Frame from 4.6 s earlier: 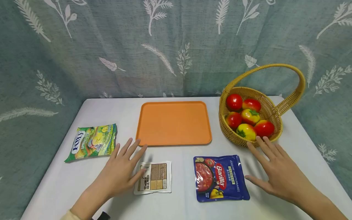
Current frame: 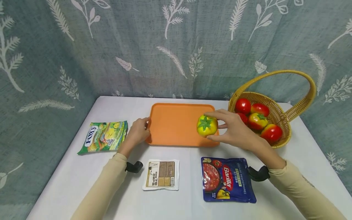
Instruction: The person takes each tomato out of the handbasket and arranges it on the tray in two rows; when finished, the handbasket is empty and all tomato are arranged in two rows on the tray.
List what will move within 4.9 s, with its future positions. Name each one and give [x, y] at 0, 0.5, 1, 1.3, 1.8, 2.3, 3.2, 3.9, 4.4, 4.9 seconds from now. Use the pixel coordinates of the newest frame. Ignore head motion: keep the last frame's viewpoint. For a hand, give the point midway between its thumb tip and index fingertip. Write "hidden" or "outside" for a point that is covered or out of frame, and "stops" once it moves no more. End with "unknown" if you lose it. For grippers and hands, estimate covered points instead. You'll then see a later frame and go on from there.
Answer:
yellow-red tomato: [207, 125] [188, 127] [177, 128] [171, 129] [163, 132] [162, 131] stops
right hand: [201, 126] [182, 127] [171, 128] [165, 129] [157, 131] [156, 130] [169, 130] [201, 135] [240, 130] [254, 125]

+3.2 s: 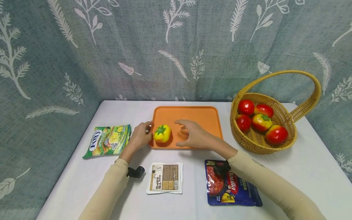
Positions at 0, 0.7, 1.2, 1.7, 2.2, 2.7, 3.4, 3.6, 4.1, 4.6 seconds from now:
yellow-red tomato: [277, 134] [277, 134] [277, 134] [277, 134] [277, 134] [276, 133] [274, 133] [275, 130] [275, 129] [264, 128]
right hand: [171, 133] [203, 137] [242, 132] [258, 127] [262, 125] [263, 126] [265, 136] [267, 133] [266, 129] [255, 130]

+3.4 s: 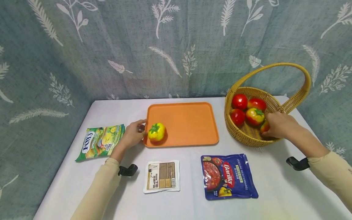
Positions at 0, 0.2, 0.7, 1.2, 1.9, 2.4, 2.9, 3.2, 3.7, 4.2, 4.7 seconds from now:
yellow-red tomato: [267, 126] [269, 124] [268, 122] [257, 122] [230, 129] [215, 132] [203, 132] [200, 135] [192, 135] [185, 133] [184, 130]
right hand: [259, 129] [261, 127] [260, 123] [249, 124] [222, 130] [207, 132] [196, 134] [191, 136] [183, 135] [178, 133] [176, 131]

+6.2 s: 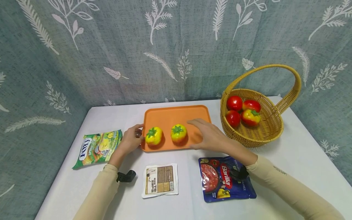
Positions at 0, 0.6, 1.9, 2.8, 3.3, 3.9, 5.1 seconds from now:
right hand: [183, 134] [199, 130] [249, 113] [245, 114] [245, 117] [244, 120] [242, 120]

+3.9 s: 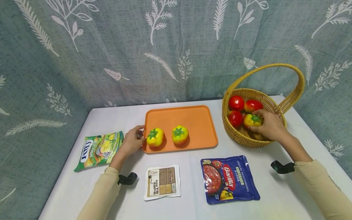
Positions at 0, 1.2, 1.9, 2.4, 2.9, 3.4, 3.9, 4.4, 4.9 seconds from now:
yellow-red tomato: [253, 122] [252, 121] [241, 123] [229, 125] [220, 128] [211, 131] [206, 132] stops
right hand: [246, 120] [245, 120] [233, 123] [221, 126] [213, 128] [204, 131] [199, 132] [198, 132] [205, 134]

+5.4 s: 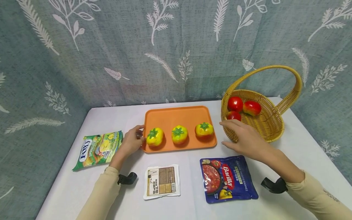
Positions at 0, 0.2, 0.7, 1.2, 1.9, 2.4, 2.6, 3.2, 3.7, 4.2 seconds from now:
right hand: [216, 133] [224, 131] [235, 124] [238, 116] [238, 107] [237, 110] [238, 110] [245, 109] stops

